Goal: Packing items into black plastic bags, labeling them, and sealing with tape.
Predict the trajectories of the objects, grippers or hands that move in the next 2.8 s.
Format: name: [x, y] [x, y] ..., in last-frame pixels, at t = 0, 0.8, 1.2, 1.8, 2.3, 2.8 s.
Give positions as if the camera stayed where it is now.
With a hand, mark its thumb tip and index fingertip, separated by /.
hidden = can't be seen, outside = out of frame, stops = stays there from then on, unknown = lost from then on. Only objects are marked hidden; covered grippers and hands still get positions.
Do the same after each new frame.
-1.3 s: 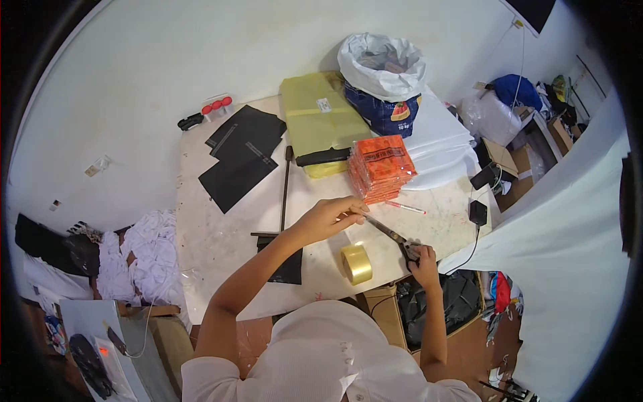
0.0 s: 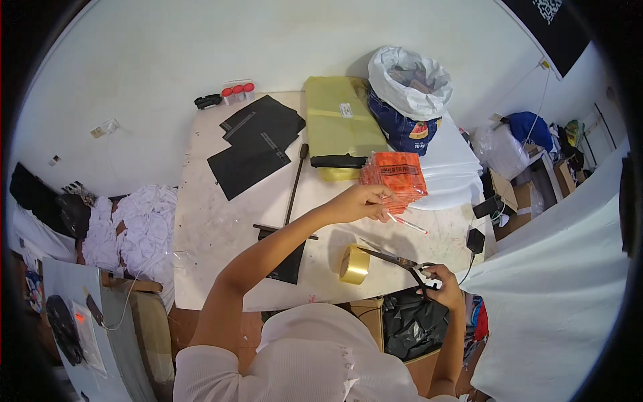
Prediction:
strip of clear plastic tape: [387, 204] [369, 174] [329, 205] [275, 247] [240, 274] [204, 298]
left hand: [384, 209]/[393, 200] [368, 168]/[374, 160] [312, 169]/[325, 169] [245, 208]/[272, 210] [203, 257]/[223, 250] [196, 302]/[200, 301]
right hand: [421, 292]/[426, 271] [423, 285]/[428, 271] [410, 281]/[417, 269] [303, 261]/[308, 239] [250, 275]/[248, 273] [231, 292]/[232, 285]

